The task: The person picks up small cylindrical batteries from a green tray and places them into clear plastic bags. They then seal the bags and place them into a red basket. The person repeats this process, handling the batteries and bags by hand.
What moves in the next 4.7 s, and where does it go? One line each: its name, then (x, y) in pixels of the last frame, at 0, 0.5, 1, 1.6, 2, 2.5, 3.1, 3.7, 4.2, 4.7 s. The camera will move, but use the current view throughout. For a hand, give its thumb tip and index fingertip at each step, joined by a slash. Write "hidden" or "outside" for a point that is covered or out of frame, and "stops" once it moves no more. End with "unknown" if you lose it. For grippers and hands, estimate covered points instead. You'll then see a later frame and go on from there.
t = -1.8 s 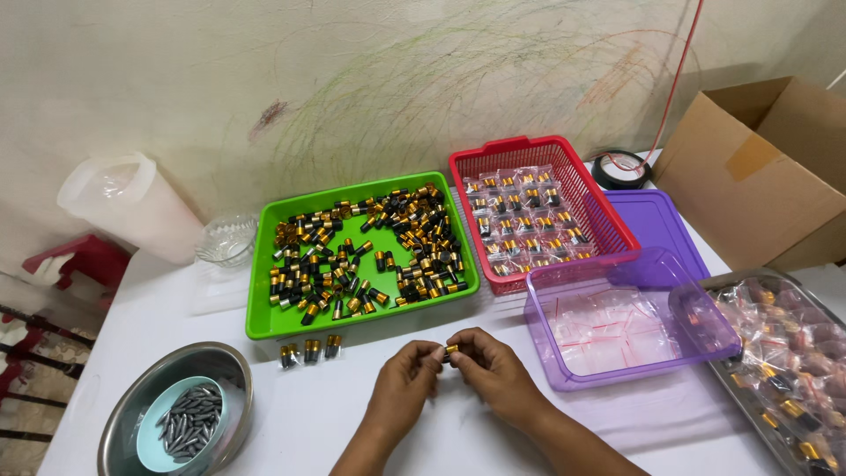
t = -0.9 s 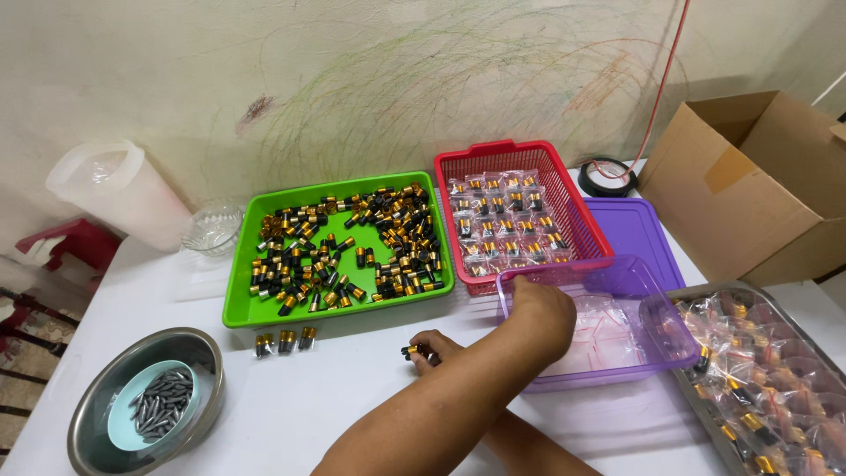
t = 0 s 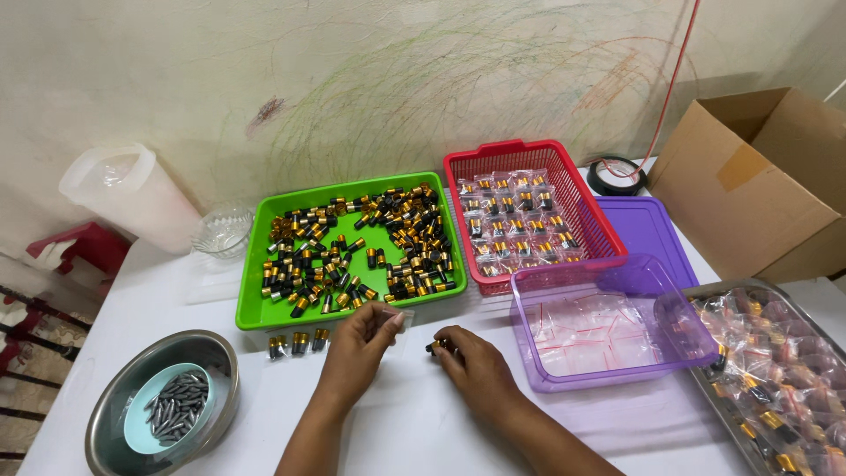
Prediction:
small clear zip bag: (400, 321) (418, 349) (418, 352) (419, 352) (418, 351) (415, 348) (418, 349) (417, 349) (413, 353) (430, 357)
left hand: (401, 317)/(402, 325) (420, 347)/(417, 353) (422, 352)/(418, 358) (423, 354)/(423, 361) (424, 355)/(422, 362) (421, 352)/(425, 355) (422, 355)/(422, 361) (423, 354)/(422, 358) (425, 355)/(418, 357) (432, 360)/(420, 355)
right hand: (436, 350)/(436, 346) (439, 358)/(437, 339) (441, 369)/(443, 354) (444, 368)/(435, 335) (440, 367)/(442, 330) (447, 371)/(439, 326) (443, 367)/(435, 330) (443, 368)/(435, 330) (440, 349)/(437, 328) (438, 349)/(437, 353)

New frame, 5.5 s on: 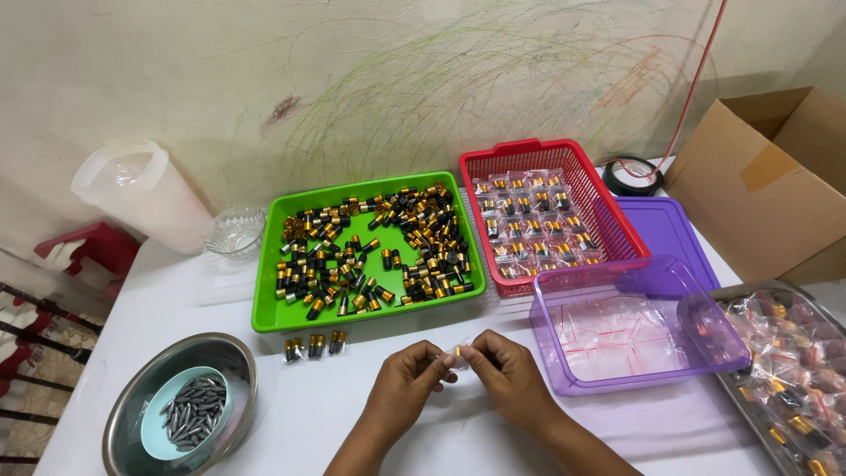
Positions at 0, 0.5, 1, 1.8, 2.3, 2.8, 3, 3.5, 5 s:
small clear zip bag: (456, 360) (465, 370) (454, 357) (455, 362) (451, 356) (457, 354) (465, 345) (455, 361) (457, 364)
left hand: (453, 358)/(451, 370) (481, 389)/(477, 357) (464, 368)/(460, 349) (468, 374)/(464, 350) (459, 359)/(465, 362) (444, 353)/(475, 350) (438, 348)/(439, 331) (471, 380)/(466, 345) (470, 381)/(463, 351)
right hand: (463, 350)/(467, 367) (467, 351)/(503, 380) (480, 347)/(477, 352) (466, 353)/(472, 376) (479, 350)/(469, 353) (472, 356)/(458, 351) (470, 349)/(456, 347) (464, 363)/(444, 370) (460, 368)/(442, 392)

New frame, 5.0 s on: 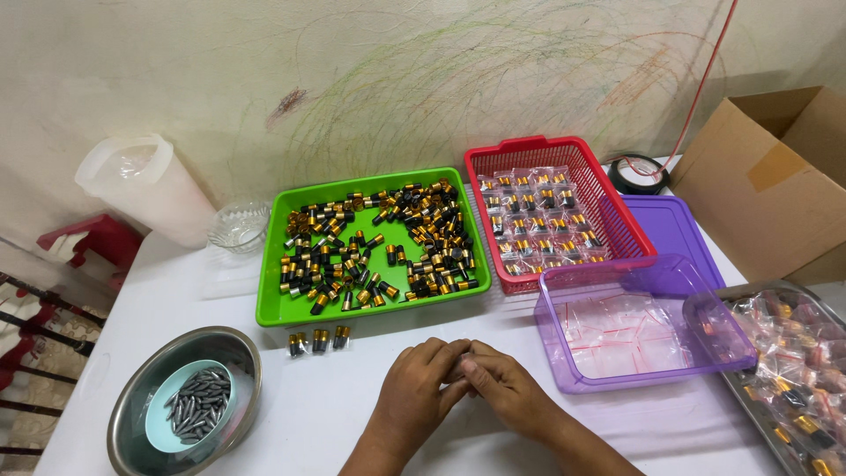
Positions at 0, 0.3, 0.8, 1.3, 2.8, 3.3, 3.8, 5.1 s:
small clear zip bag: (461, 360) (460, 360) (453, 363) (456, 364) (429, 347) (432, 356) (435, 353) (447, 360)
left hand: (474, 377)/(467, 347) (447, 353)/(445, 353) (456, 351)/(451, 354) (450, 344)/(449, 349) (452, 356)/(434, 336) (455, 365)/(439, 343) (456, 363)/(441, 342) (459, 364)/(453, 340)
right hand: (464, 364)/(446, 388) (475, 353)/(447, 366) (456, 374)/(453, 388) (456, 378)/(464, 402) (481, 360)/(469, 352) (486, 362)/(476, 354) (474, 347)/(466, 341) (458, 369)/(449, 360)

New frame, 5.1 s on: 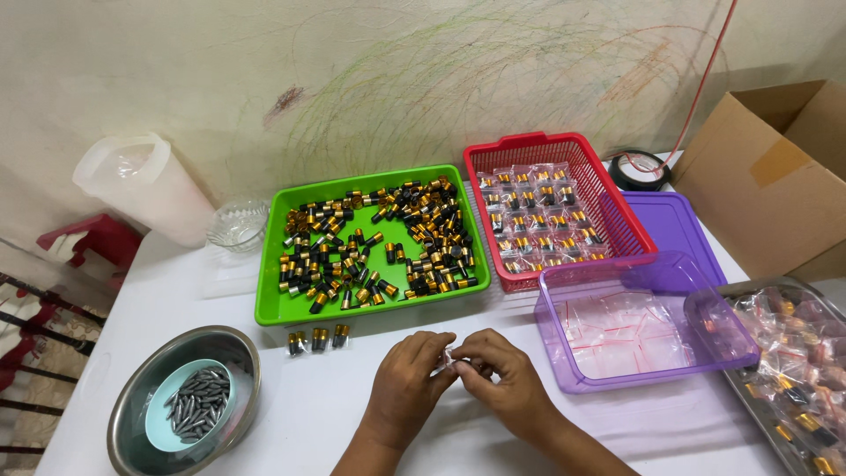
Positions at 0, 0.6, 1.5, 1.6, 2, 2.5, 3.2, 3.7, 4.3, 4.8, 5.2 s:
black and gold battery: hidden (443, 364) (395, 351) (396, 351) (409, 356) (418, 358) (433, 368) stops
small clear zip bag: (447, 358) (450, 356) (406, 341) (406, 340) (419, 345) (428, 347) (442, 359) stops
left hand: (460, 363)/(453, 339) (465, 364)/(450, 331) (430, 345)/(410, 318) (428, 342)/(410, 317) (442, 349)/(424, 323) (452, 355)/(434, 328) (466, 363)/(452, 343) stops
right hand: (458, 367)/(449, 359) (465, 356)/(451, 357) (468, 355)/(454, 341) (451, 361)/(436, 343) (444, 353)/(446, 356) (475, 338)/(474, 326) (466, 348)/(470, 345) (465, 350)/(459, 343) (468, 353)/(471, 347) (461, 356)/(460, 352) (463, 353)/(464, 351)

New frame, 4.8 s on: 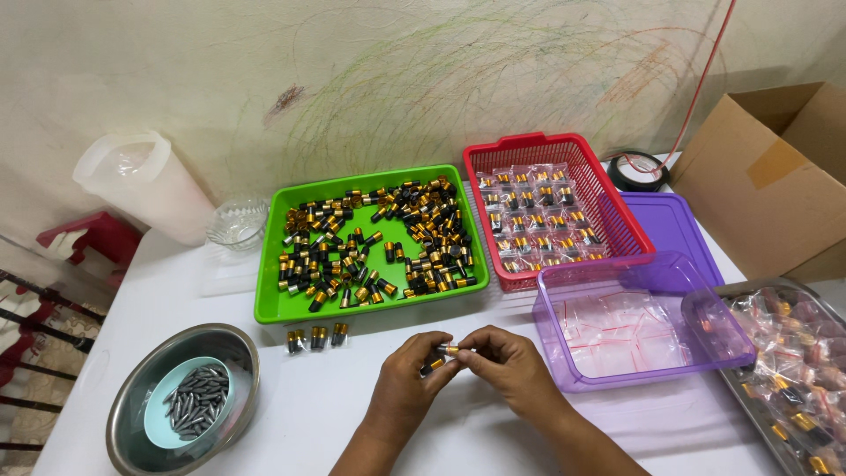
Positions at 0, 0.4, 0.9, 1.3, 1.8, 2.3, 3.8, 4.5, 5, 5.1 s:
black and gold battery: (432, 366) (432, 366) (435, 368) hidden hidden hidden (460, 362) (461, 364) hidden hidden
small clear zip bag: (440, 358) (441, 357) (444, 358) (457, 342) (458, 343) (456, 349) (460, 358) stops
left hand: (461, 363)/(451, 342) (465, 364)/(453, 343) (460, 368)/(457, 338) (451, 344)/(451, 335) (454, 348)/(451, 338) (450, 344)/(452, 348) (457, 349)/(454, 354) (461, 350)/(458, 355) stops
right hand: (460, 355)/(459, 351) (462, 351)/(463, 350) (455, 360)/(447, 358) (466, 347)/(455, 342) (467, 348)/(468, 335) (464, 349)/(465, 348) (469, 349)/(468, 353) (465, 353)/(468, 356) stops

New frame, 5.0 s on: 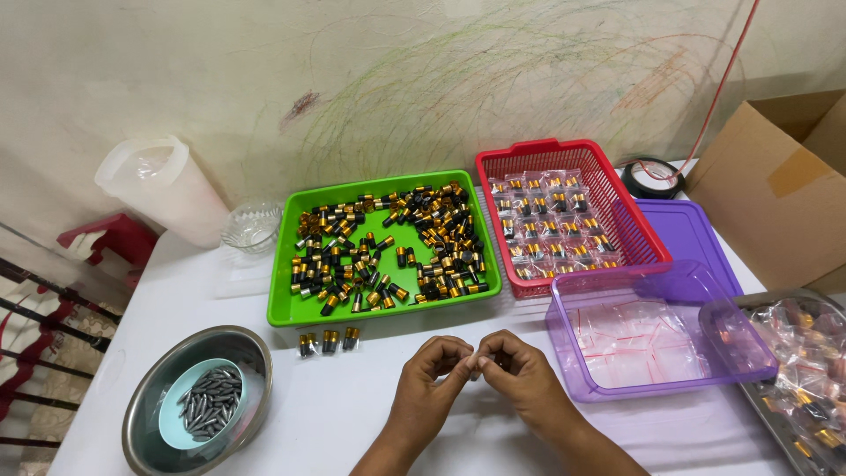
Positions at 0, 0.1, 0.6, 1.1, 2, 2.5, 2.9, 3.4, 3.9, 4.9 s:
small clear zip bag: (473, 362) (475, 362) (472, 359) (469, 360) (464, 364) (470, 365) (474, 366) (469, 360) (474, 354) (401, 342)
left hand: (477, 359)/(474, 364) (478, 359)/(475, 364) (473, 357)/(468, 358) (469, 359)/(467, 364) (458, 352)/(456, 361) (470, 360)/(467, 365) (474, 363)/(471, 369) (460, 352)/(459, 361) (479, 368)/(468, 358) (453, 389)/(415, 353)
right hand: (478, 361)/(479, 364) (478, 362)/(477, 365) (477, 358)/(477, 362) (473, 362)/(474, 366) (476, 359)/(478, 363) (475, 362)/(474, 364) (477, 364)/(477, 367) (482, 358)/(484, 362) (491, 347)/(489, 351) (485, 348)/(483, 354)

